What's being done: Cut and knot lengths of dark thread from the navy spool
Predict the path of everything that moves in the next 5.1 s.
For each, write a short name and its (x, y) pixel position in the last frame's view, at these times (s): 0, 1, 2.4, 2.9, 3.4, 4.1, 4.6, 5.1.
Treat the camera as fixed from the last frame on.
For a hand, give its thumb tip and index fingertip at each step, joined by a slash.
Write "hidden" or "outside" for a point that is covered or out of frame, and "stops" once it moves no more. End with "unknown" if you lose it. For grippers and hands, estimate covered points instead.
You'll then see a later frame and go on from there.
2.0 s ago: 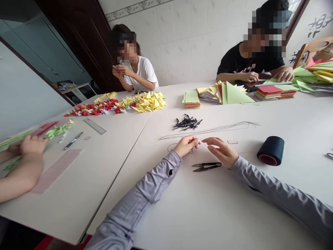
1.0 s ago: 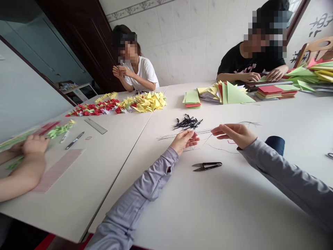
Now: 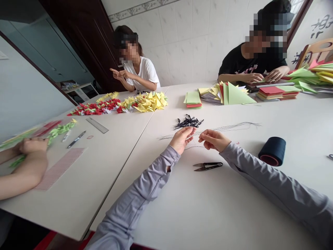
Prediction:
navy thread spool: (273, 151) (273, 151) (273, 151) (273, 151) (273, 151) (273, 151) (273, 151) (257, 151)
length of dark thread: (197, 140) (199, 139) (210, 128) (207, 130) (209, 131) hidden hidden hidden
length of dark thread: hidden hidden (188, 148) (188, 148) (188, 148) (206, 147) (217, 146) (202, 147)
left hand: (193, 127)/(194, 129) (200, 134)/(197, 138) (166, 130)/(164, 135) (163, 130)/(163, 134) (161, 130)/(160, 133) (206, 144)/(206, 148) (225, 136)/(221, 143) (194, 136)/(194, 141)
right hand: (199, 135)/(202, 138) (199, 140)/(202, 143) (253, 117)/(255, 119) (250, 121)/(251, 121) (257, 120)/(254, 118) (217, 145)/(217, 147) (223, 142)/(223, 143) (249, 150)/(249, 149)

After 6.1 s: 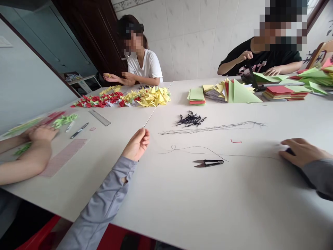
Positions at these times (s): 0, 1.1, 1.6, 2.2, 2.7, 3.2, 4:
navy thread spool: (296, 158) (251, 149) stops
length of dark thread: (180, 149) (204, 142) (206, 145) (204, 144) (206, 144) (201, 144) (192, 145)
left hand: (146, 128)/(146, 131) (208, 141)/(205, 147) (207, 143)/(206, 147) (207, 143)/(206, 148) (205, 139)/(204, 145) (203, 136)/(202, 142) (185, 130)/(188, 132)
right hand: (278, 148)/(280, 147) (206, 137)/(205, 136) (208, 135)/(207, 137) (205, 138)/(206, 139) (213, 136)/(212, 134) (209, 142)/(205, 141) (212, 143)/(209, 143)

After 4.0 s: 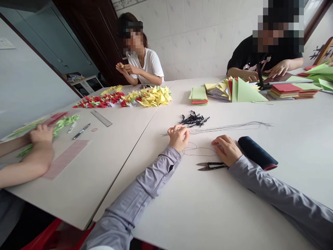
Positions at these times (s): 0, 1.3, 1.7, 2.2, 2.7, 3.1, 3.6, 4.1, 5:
length of dark thread: (195, 147) (196, 147) (196, 147) (196, 148) (196, 147) (196, 148) (196, 148) (207, 142) (207, 143)
left hand: (187, 132)/(191, 134) (188, 133)/(191, 136) (189, 133)/(191, 136) (189, 133)/(192, 135) (188, 133)/(191, 136) (188, 133)/(191, 136) (192, 130)/(193, 136) (208, 137)/(208, 143) (212, 141)/(212, 146)
right hand: (216, 145)/(213, 145) (216, 146)/(213, 146) (216, 146)/(213, 146) (216, 146)/(213, 146) (216, 146)/(213, 146) (216, 146)/(212, 146) (218, 141)/(215, 141) (208, 134)/(209, 136) (208, 137)/(210, 140)

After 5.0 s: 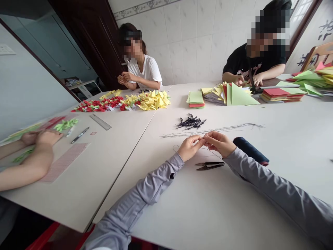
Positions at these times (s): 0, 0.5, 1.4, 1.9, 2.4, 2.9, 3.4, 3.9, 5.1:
black thread snips: (210, 165) (210, 165) (210, 165) (210, 165) (210, 165) (210, 165) (210, 165) (209, 164) (210, 153)
length of dark thread: (203, 142) (198, 139) (176, 148) (212, 144) (186, 147) (202, 143) (197, 144) stops
left hand: (207, 140)/(208, 145) (195, 130)/(196, 137) (136, 139)/(134, 145) (215, 134)/(212, 140) (217, 141)/(216, 148) (204, 143)/(201, 148) (196, 144)/(194, 149) stops
right hand: (203, 136)/(206, 139) (201, 137)/(199, 142) (221, 143)/(217, 147) (221, 144)/(216, 147) (221, 143)/(217, 147) (221, 142)/(217, 144) (214, 152)/(209, 148) (207, 168)/(207, 162) (208, 145)/(206, 154)

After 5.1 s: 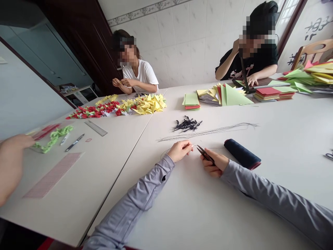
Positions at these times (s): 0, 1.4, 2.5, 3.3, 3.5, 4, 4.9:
black thread snips: (207, 156) (213, 151) (213, 150) (201, 167) stops
length of dark thread: (194, 147) (194, 147) (193, 146) (192, 148) (193, 147) (190, 153) (190, 144)
left hand: (194, 146)/(192, 151) (194, 149)/(192, 154) (194, 147)/(192, 152) (192, 146)/(191, 150) (193, 145)/(192, 150) (188, 136)/(188, 141) (190, 135)/(192, 138)
right hand: (204, 148)/(203, 158) (211, 143)/(211, 152) (208, 141)/(208, 152) (204, 163)/(196, 164) (204, 160)/(197, 161) (205, 151)/(204, 156) (188, 146)/(193, 149)

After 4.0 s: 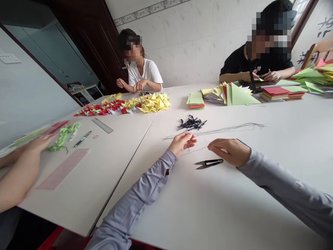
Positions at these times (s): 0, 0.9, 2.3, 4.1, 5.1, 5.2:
length of dark thread: (196, 149) (196, 141) (200, 139) (214, 130) (213, 129) hidden
left hand: (194, 133)/(194, 138) (196, 132)/(198, 135) (194, 133)/(196, 139) (174, 131)/(171, 135) (177, 131)/(178, 135) (180, 133)/(181, 136)
right hand: (211, 148)/(210, 153) (194, 143)/(198, 145) (202, 137)/(206, 139) (252, 117)/(252, 119) (245, 125)/(245, 120) (249, 123)/(251, 116)

